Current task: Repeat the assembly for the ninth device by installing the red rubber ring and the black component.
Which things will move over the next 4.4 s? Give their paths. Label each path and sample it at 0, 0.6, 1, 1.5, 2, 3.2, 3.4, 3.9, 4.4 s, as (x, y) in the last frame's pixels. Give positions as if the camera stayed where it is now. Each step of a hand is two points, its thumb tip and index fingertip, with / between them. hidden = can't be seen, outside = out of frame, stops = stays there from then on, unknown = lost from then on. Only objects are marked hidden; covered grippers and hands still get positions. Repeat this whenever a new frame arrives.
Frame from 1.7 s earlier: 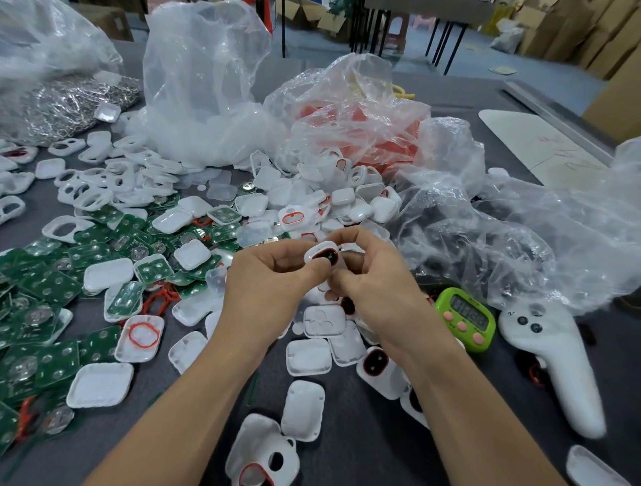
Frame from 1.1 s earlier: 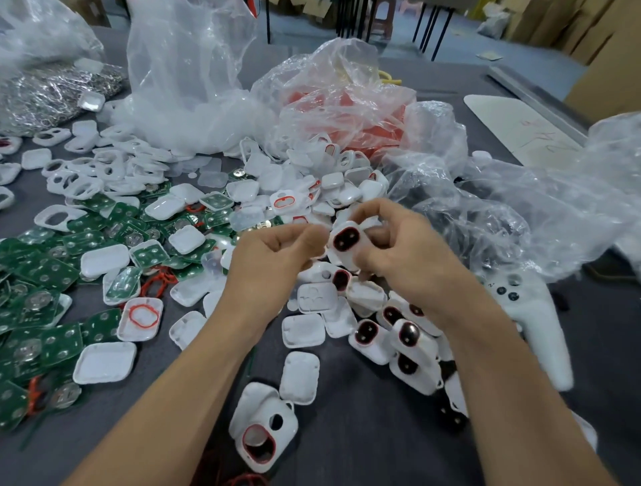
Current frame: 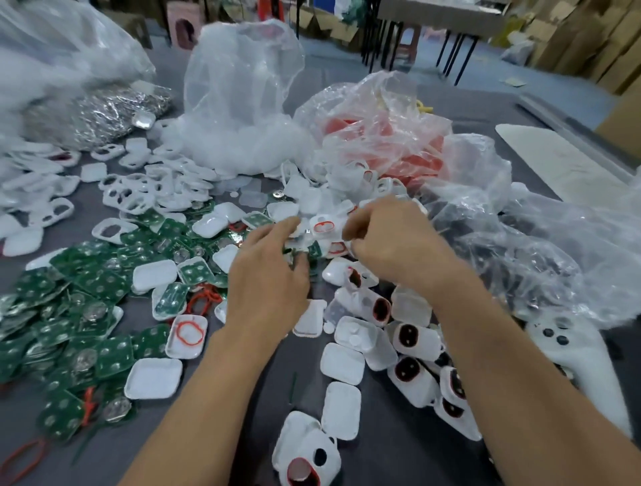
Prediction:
white front casing with two holes: hidden hidden hidden hidden hidden hidden hidden (327, 219) (356, 250)
green circuit board: hidden (258, 239) (255, 221) hidden hidden hidden hidden hidden hidden
left hand: (300, 254)/(293, 217) (253, 252)/(267, 212) (251, 235)/(232, 199) (218, 240)/(163, 213) (230, 231)/(212, 216) (307, 276)/(321, 231) (260, 264)/(273, 226) (320, 244)/(305, 197) (363, 269)/(362, 212)
right hand: (361, 244)/(341, 242) (299, 224)/(274, 228) (285, 212)/(257, 211) (179, 210)/(154, 185) (285, 208)/(280, 218) (340, 216)/(318, 213) (290, 216)/(264, 206) (331, 204)/(325, 210) (364, 264)/(355, 282)

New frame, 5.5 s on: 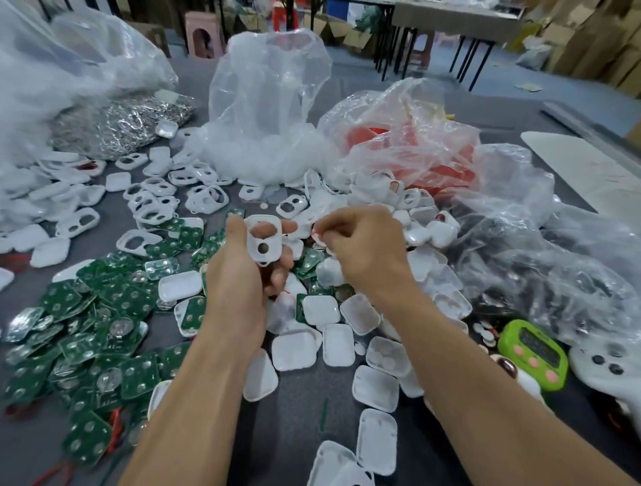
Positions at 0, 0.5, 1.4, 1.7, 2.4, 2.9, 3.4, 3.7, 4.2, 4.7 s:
white front casing with two holes: (263, 238) (370, 271) (370, 270) (375, 273) (377, 289) (378, 287) (378, 312) (383, 312) (388, 289) (372, 285)
red rubber ring: (317, 238) (394, 273) (393, 277) (411, 264) (389, 283) (392, 287) (383, 315) (394, 313) (402, 293) (390, 290)
left hand: (234, 216)/(291, 229) (357, 246)/(381, 262) (360, 247)/(393, 259) (372, 254)/(391, 259) (374, 279)/(376, 290) (377, 296)/(356, 313) (368, 313)/(359, 322) (375, 324)/(376, 328) (395, 301)/(395, 289) (382, 300)/(378, 291)
right hand: (333, 235)/(314, 231) (397, 285)/(403, 272) (395, 289)/(392, 257) (406, 280)/(406, 248) (393, 287)/(383, 261) (398, 287)/(386, 264) (381, 329)/(377, 303) (386, 340)/(379, 295) (397, 307)/(389, 273) (384, 300)/(383, 267)

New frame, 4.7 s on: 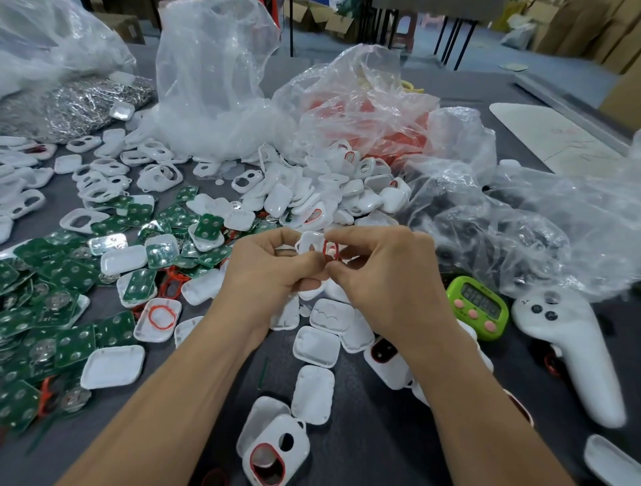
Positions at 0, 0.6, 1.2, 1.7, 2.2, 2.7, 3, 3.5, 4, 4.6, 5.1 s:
white front casing with two holes: (314, 246) (314, 244) (313, 247) (320, 257) (330, 254) (324, 243) (323, 252) (321, 241) (322, 243) (332, 249) (330, 258)
red rubber ring: (330, 251) (337, 238) (332, 253) (331, 261) (342, 263) (335, 248) (334, 260) (334, 244) (346, 239) (344, 253) (343, 256)
left hand: (325, 261)/(319, 252) (320, 247)/(318, 246) (321, 254)/(318, 251) (316, 267)/(329, 258) (334, 271)/(340, 245) (334, 258)/(328, 216) (329, 259)/(334, 235) (338, 258)/(330, 225) (326, 250)/(325, 229) (340, 255)/(337, 227) (345, 266)/(346, 235)
right hand: (325, 260)/(322, 228) (342, 248)/(336, 246) (328, 256)/(320, 237) (323, 275)/(324, 234) (328, 287)/(333, 255) (337, 253)/(334, 237) (336, 267)/(336, 244) (339, 240)/(337, 213) (352, 227)/(352, 220) (345, 240)/(347, 249) (344, 242)/(342, 245)

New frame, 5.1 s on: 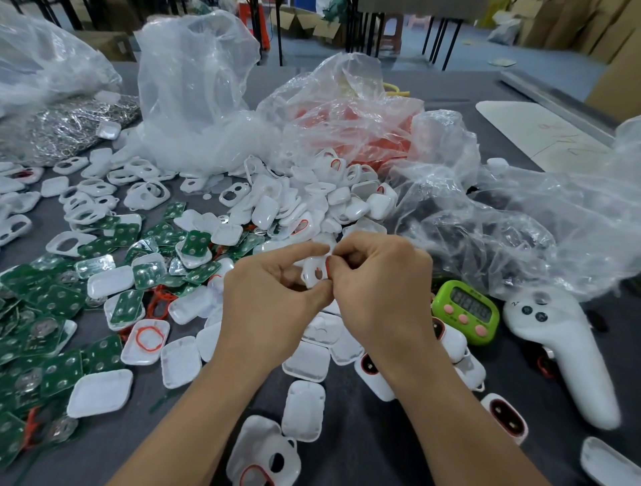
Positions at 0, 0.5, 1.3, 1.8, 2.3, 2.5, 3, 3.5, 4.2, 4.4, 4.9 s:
white front casing with two holes: (317, 271) (306, 273) (310, 269) (296, 258) (292, 255) (254, 246) (228, 242) (278, 256) (284, 262) (282, 262) (312, 269)
red rubber ring: (330, 268) (321, 270) (321, 269) (306, 256) (293, 244) (253, 236) (227, 234) (277, 247) hidden hidden hidden
left hand: (332, 278)/(330, 247) (328, 284)/(325, 255) (329, 287)/(326, 254) (300, 255)/(313, 235) (298, 260)/(307, 249) (270, 252)/(268, 245) (243, 252)/(243, 227) (284, 266)/(300, 243) (291, 269)/(307, 251) (289, 270)/(304, 256) (322, 272)/(336, 262)
right hand: (330, 254)/(328, 257) (327, 259)/(318, 262) (321, 284)/(322, 259) (306, 240)/(302, 247) (351, 243)/(350, 250) (376, 276)/(376, 280) (425, 209)/(398, 213) (459, 218)/(449, 228) (467, 217)/(462, 223) (469, 206)/(456, 213) (343, 259)/(335, 247)

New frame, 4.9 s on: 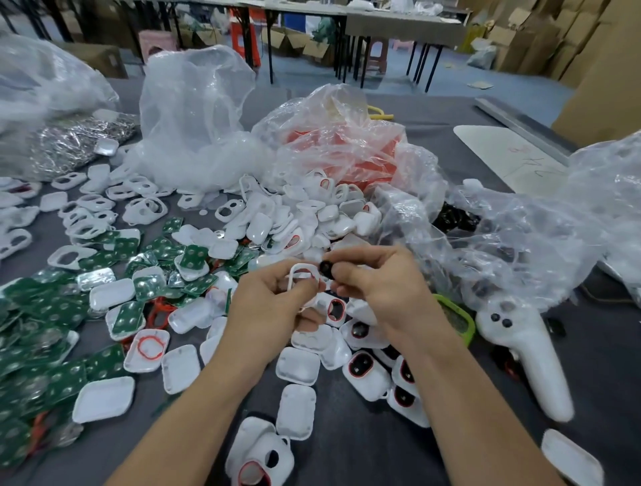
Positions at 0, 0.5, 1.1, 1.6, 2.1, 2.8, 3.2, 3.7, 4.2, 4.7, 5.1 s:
white front casing with two holes: (303, 281) (307, 285) (313, 277) (322, 274) (325, 276) (302, 278) (304, 270) (312, 274) (309, 272) (313, 275) (320, 280)
black oval insert: (327, 269) (311, 284) (317, 274) (322, 265) (324, 275) (310, 266) (302, 261) (309, 266) (306, 264) (309, 268) (314, 280)
left hand: (312, 284)/(325, 275) (314, 302)/(338, 301) (310, 280)/(328, 252) (317, 267)/(317, 241) (323, 277)/(331, 268) (293, 258)/(309, 243) (297, 261)/(316, 240) (302, 260)/(322, 245) (299, 259)/(319, 245) (306, 267)/(318, 245) (325, 303)/(323, 258)
right hand: (332, 272)/(324, 261) (320, 281)/(316, 276) (320, 272)/(320, 282) (323, 271)/(310, 270) (333, 284)/(324, 275) (297, 291)/(295, 264) (297, 288)/(298, 261) (407, 294)/(399, 295) (346, 250)/(347, 255) (333, 279)/(333, 268) (335, 278)/(332, 276)

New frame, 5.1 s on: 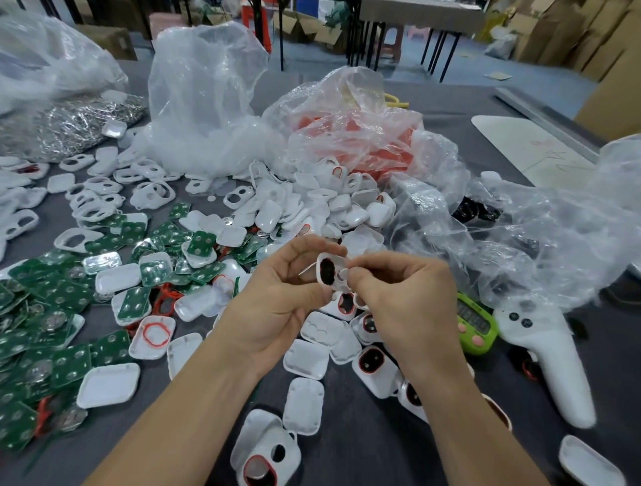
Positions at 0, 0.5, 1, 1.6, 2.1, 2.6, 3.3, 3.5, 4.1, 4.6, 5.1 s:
white front casing with two holes: (334, 272) (338, 275) (340, 274) (349, 275) (344, 262) (287, 226) (323, 263) (331, 277) (335, 275) (340, 280) (326, 268)
black oval insert: (327, 271) (332, 275) (334, 273) (340, 274) (337, 258) (279, 224) (320, 259) (329, 269) (333, 267) (338, 269) (323, 261)
small white round button: (344, 274) (346, 273) hidden hidden hidden (298, 230) (328, 273) (333, 286) hidden hidden hidden
translucent plastic inner cover: hidden hidden hidden hidden hidden hidden (361, 234) (336, 256) (336, 273) (340, 279) (327, 267)
left hand: (338, 295)/(337, 249) (340, 309)/(340, 258) (341, 307)/(334, 259) (344, 306)/(349, 252) (344, 276)/(348, 232) (282, 237)/(281, 204) (314, 257)/(336, 242) (324, 265)/(349, 251) (326, 269)/(349, 255) (327, 275)/(349, 258) (317, 266)/(340, 245)
right hand: (348, 269)/(346, 268) (349, 266)/(347, 267) (348, 263)/(357, 270) (344, 273)/(352, 275) (339, 259)/(350, 266) (374, 240)/(365, 237) (344, 247)/(348, 227) (326, 257)/(324, 244) (346, 250)/(349, 245) (341, 260)/(345, 263) (324, 271)/(319, 255)

